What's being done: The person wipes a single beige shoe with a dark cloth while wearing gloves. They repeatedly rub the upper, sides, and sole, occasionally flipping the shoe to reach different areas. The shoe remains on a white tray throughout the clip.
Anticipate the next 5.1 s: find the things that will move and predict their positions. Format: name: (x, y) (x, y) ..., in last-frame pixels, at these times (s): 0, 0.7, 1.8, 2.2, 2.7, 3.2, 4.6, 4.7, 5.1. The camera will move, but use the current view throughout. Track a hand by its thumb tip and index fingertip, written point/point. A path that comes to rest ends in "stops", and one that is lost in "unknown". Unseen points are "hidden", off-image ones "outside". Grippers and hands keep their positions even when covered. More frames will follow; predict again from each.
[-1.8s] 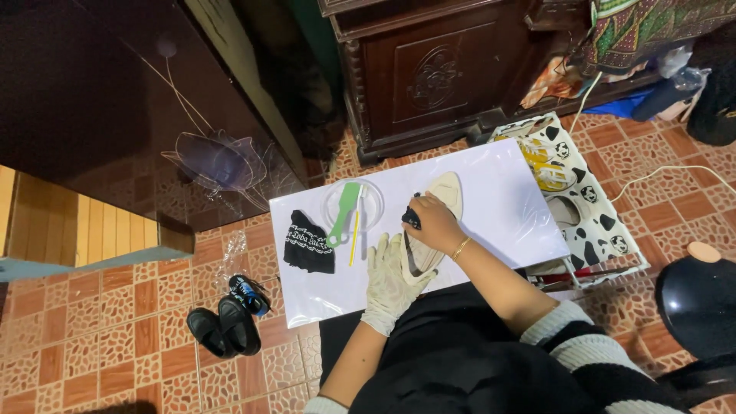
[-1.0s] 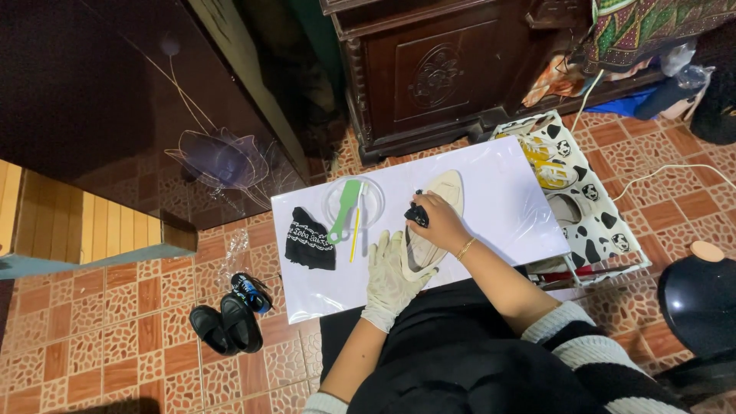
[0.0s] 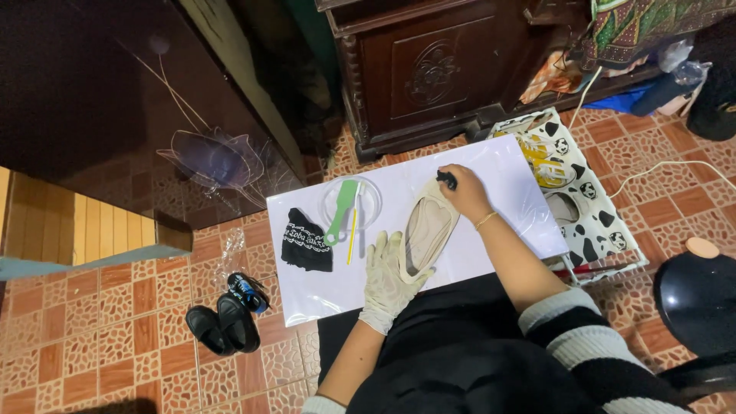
dark floral cloth: (447, 181) (458, 193) (473, 250) (469, 233) (473, 224) (438, 193) (436, 221) (444, 197) (443, 193)
right hand: (440, 186)/(441, 171) (450, 201)/(459, 181) (470, 230)/(470, 210) (473, 229)/(472, 226) (466, 225)/(461, 206) (435, 218)/(419, 192) (448, 218)/(440, 204) (450, 200)/(442, 184) (442, 194)/(437, 175)

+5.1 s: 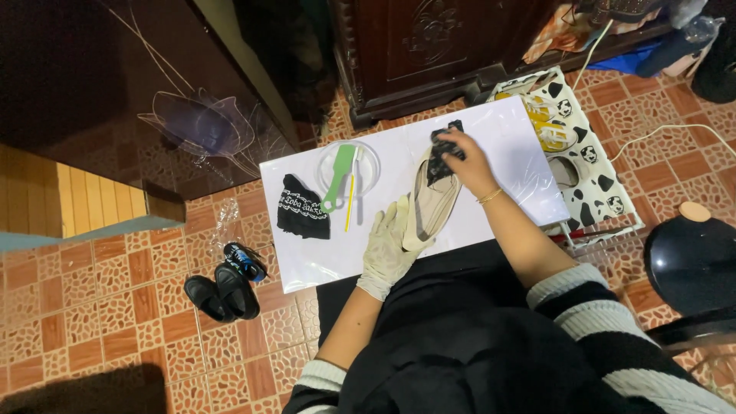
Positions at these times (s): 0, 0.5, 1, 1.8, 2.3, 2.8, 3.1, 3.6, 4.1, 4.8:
beige pointed flat shoe: (434, 191) (460, 190) (453, 184) (453, 202) (460, 207) (460, 210) (458, 202) (437, 188) stops
dark floral cloth: (444, 154) (491, 146) (495, 150) (466, 178) (456, 195) (466, 195) (504, 181) (483, 181) (441, 216) (447, 208)
left hand: (431, 242)/(405, 201) (452, 247)/(453, 238) (432, 239)/(435, 217) (449, 259)/(446, 253) (449, 271)/(425, 210) (452, 261)/(424, 205) (442, 243)/(424, 204) (407, 217)/(400, 195) (439, 222)/(427, 184) (424, 205)/(423, 197)
right hand: (442, 156)/(438, 135) (476, 147)/(494, 127) (485, 150)/(499, 130) (460, 192)/(453, 175) (448, 215)/(439, 198) (459, 216)/(450, 201) (502, 180)/(507, 161) (485, 174)/(497, 163) (440, 204)/(435, 185) (471, 183)/(462, 168)

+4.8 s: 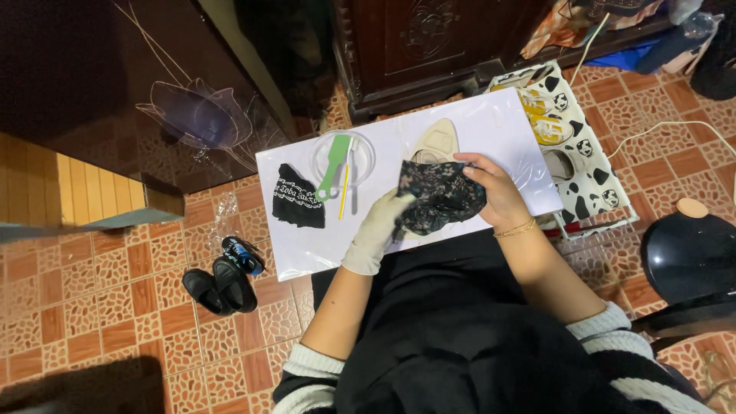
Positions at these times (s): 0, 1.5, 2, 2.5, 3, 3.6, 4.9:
beige pointed flat shoe: (429, 176) (429, 183) (431, 178) (437, 168) (436, 170) (449, 165) (435, 169)
dark floral cloth: (439, 195) (433, 123) (463, 157) (446, 234) (452, 244) (437, 236) (484, 158)
left hand: (417, 193)/(417, 186) (434, 234)/(404, 189) (419, 207)/(406, 202) (442, 210)/(408, 171) (451, 220)/(397, 179) (426, 237)/(426, 199) (461, 227)/(416, 171)
right hand: (464, 172)/(456, 157) (449, 136)/(442, 118) (461, 165)/(456, 160) (445, 221)/(437, 223) (437, 224)/(455, 179) (470, 207)/(481, 205) (484, 160)/(493, 137)

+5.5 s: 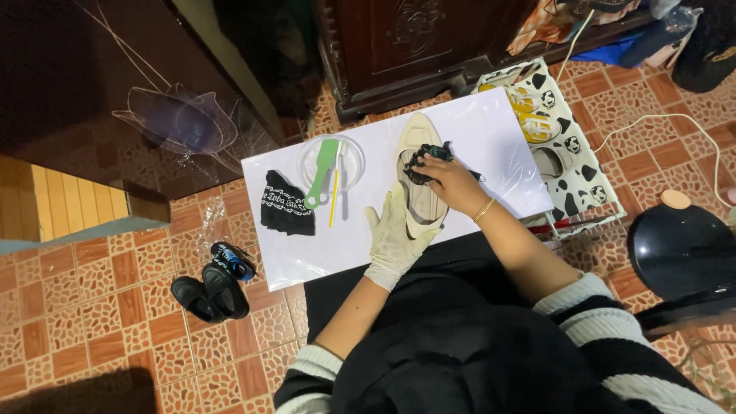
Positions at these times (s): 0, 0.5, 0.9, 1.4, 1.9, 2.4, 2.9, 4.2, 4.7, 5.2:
beige pointed flat shoe: (422, 175) (421, 173) (423, 175) (425, 178) (424, 175) (421, 174) (420, 179) (419, 190) (417, 183) (422, 182)
dark floral cloth: (430, 163) (425, 203) (426, 201) (426, 130) (433, 134) (439, 178) (457, 189) (464, 164) (435, 179) (429, 193)
left hand: (437, 232)/(398, 185) (435, 234)/(396, 187) (444, 233)/(401, 185) (447, 234)/(403, 186) (443, 231)/(400, 185) (443, 232)/(400, 186) (436, 233)/(416, 209) (403, 224)/(405, 203) (416, 235)/(393, 184) (391, 180)/(386, 176)
right hand: (431, 182)/(413, 169) (421, 218)/(415, 211) (432, 206)/(427, 199) (401, 131)/(406, 117) (432, 129)/(440, 118) (435, 193)/(448, 164) (449, 180)/(453, 180) (466, 153)/(475, 133) (431, 173)/(439, 145) (450, 158)/(452, 149)

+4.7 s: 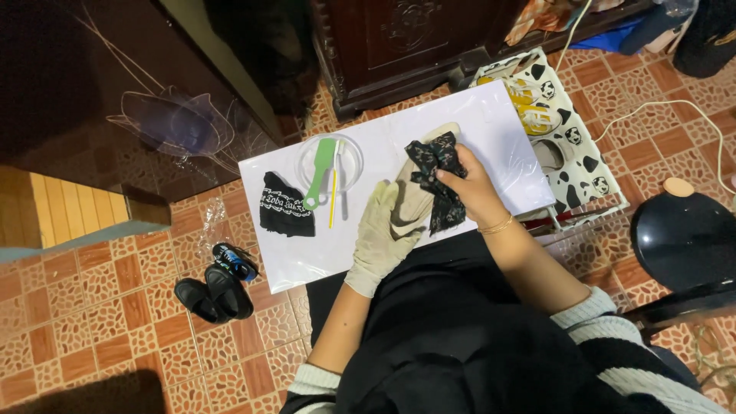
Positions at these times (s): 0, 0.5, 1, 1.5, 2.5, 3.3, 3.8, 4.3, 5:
dark floral cloth: (438, 177) (432, 192) (412, 223) (469, 188) (437, 202) (309, 225) (278, 199) stops
left hand: (419, 235)/(395, 184) (394, 180)/(388, 176) (424, 190)/(431, 176) (468, 233)/(456, 177) (435, 195)/(426, 159) (295, 207)/(270, 211) (274, 200)/(241, 196) (262, 202)/(237, 180) (438, 245)/(440, 224)
right hand: (434, 171)/(442, 143) (453, 156)/(455, 147) (440, 200)/(429, 179) (459, 160)/(444, 149) (456, 179)/(448, 152) (446, 188)/(432, 174) (462, 184)/(449, 173) (457, 176)/(462, 155) (421, 159)/(409, 143)

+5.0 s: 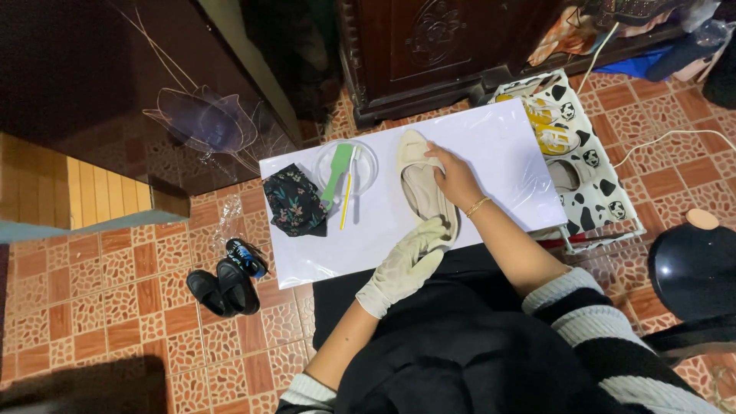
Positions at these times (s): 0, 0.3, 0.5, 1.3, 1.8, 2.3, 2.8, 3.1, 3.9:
dark floral cloth: (296, 200) (296, 200) (296, 200) (296, 200) (295, 201) (408, 201) (413, 166) (433, 149) (431, 158)
left hand: (445, 253)/(449, 233) (403, 223)/(399, 203) (397, 215)/(396, 197) (294, 190)/(283, 178) (301, 184)/(278, 177) (407, 191)/(382, 158) (442, 261)/(435, 219) (442, 257)/(430, 225) (442, 254)/(428, 225)
right hand: (435, 169)/(424, 153) (442, 184)/(435, 165) (444, 193)/(439, 178) (451, 164)/(442, 154) (460, 169)/(456, 161) (408, 205)/(400, 178) (436, 165)/(406, 153) (442, 149)/(424, 139) (423, 156)/(432, 153)

